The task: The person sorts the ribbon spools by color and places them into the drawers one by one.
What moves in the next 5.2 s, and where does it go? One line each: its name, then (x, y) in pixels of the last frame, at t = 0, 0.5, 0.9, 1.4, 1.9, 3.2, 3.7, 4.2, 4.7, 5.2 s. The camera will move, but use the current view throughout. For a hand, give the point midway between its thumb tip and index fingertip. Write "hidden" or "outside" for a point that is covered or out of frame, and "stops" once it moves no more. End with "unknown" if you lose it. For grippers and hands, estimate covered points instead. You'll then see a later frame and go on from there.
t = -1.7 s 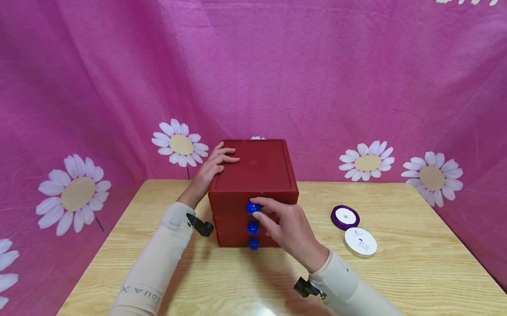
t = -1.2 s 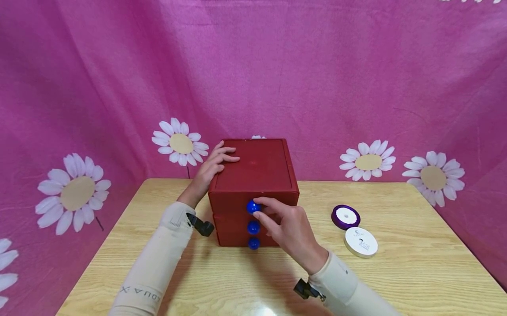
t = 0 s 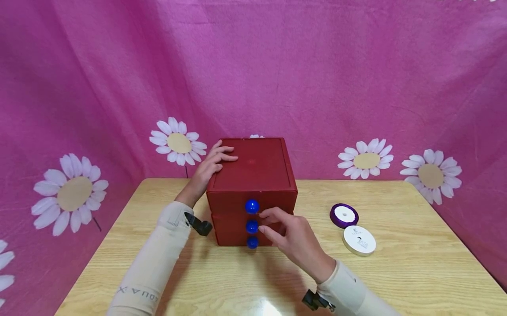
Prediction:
red plastic drawer with blue knob: (246, 222) (246, 222) (245, 222) (245, 222) (245, 224) (251, 230) (251, 233) stops
right hand: (263, 221) (254, 228) (253, 226) (253, 227) (253, 231) (254, 247) (255, 254) stops

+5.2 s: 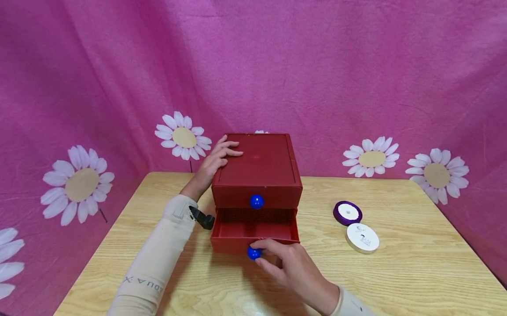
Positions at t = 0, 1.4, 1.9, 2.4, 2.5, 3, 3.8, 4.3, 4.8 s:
red plastic drawer with blue knob: (255, 231) (255, 236) (255, 241) (254, 244) (255, 245) (254, 247) stops
right hand: (257, 251) (254, 262) (252, 270) (252, 276) (253, 276) (252, 282) (254, 289) stops

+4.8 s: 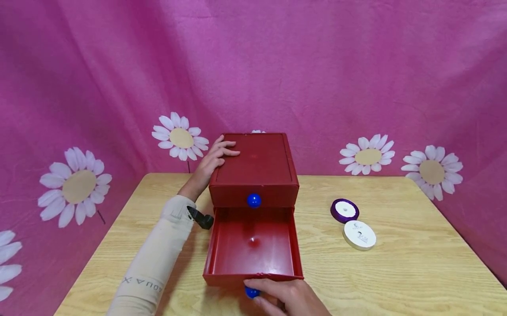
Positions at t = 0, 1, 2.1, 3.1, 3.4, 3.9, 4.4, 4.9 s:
right hand: (252, 288) (268, 284) (318, 228) (341, 223) (343, 224) (347, 225) (348, 228) (348, 231)

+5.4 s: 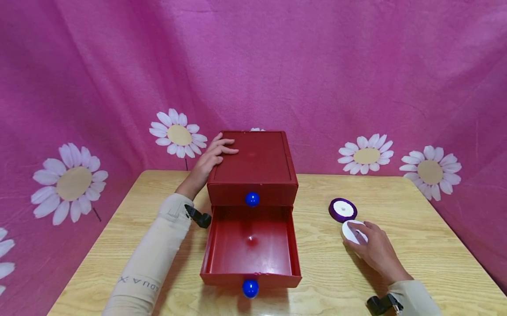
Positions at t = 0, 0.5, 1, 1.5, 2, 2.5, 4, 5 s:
white ribbon spool: (357, 233) (357, 234) (355, 233) (355, 231) (353, 228) (349, 227) (331, 226) (301, 227)
right hand: (346, 231) (346, 231) (346, 229) (346, 227) (343, 224) (339, 225) (323, 226) (295, 230)

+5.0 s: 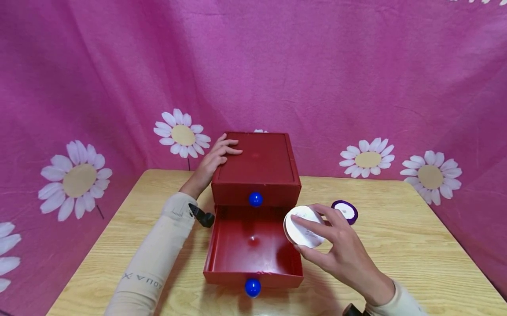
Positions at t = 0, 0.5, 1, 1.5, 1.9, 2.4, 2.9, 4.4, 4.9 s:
white ribbon spool: (304, 227) (289, 233) (276, 237) (266, 237) (263, 237) (261, 241) (257, 245) (252, 243) (253, 241)
right hand: (297, 231) (283, 235) (269, 241) (262, 240) (258, 242) (260, 247) (257, 252) (252, 249) (254, 248)

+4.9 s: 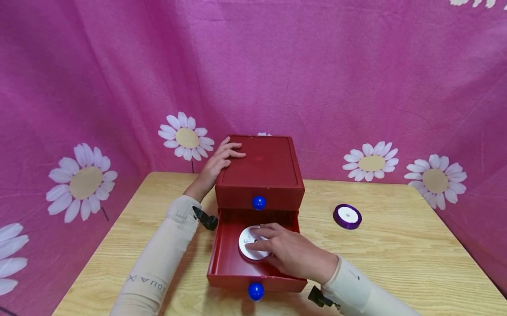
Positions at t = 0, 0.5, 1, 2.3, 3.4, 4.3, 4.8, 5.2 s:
right hand: (258, 250) (261, 249) (271, 250) (277, 285) (257, 307) (252, 290) (252, 287) (254, 277)

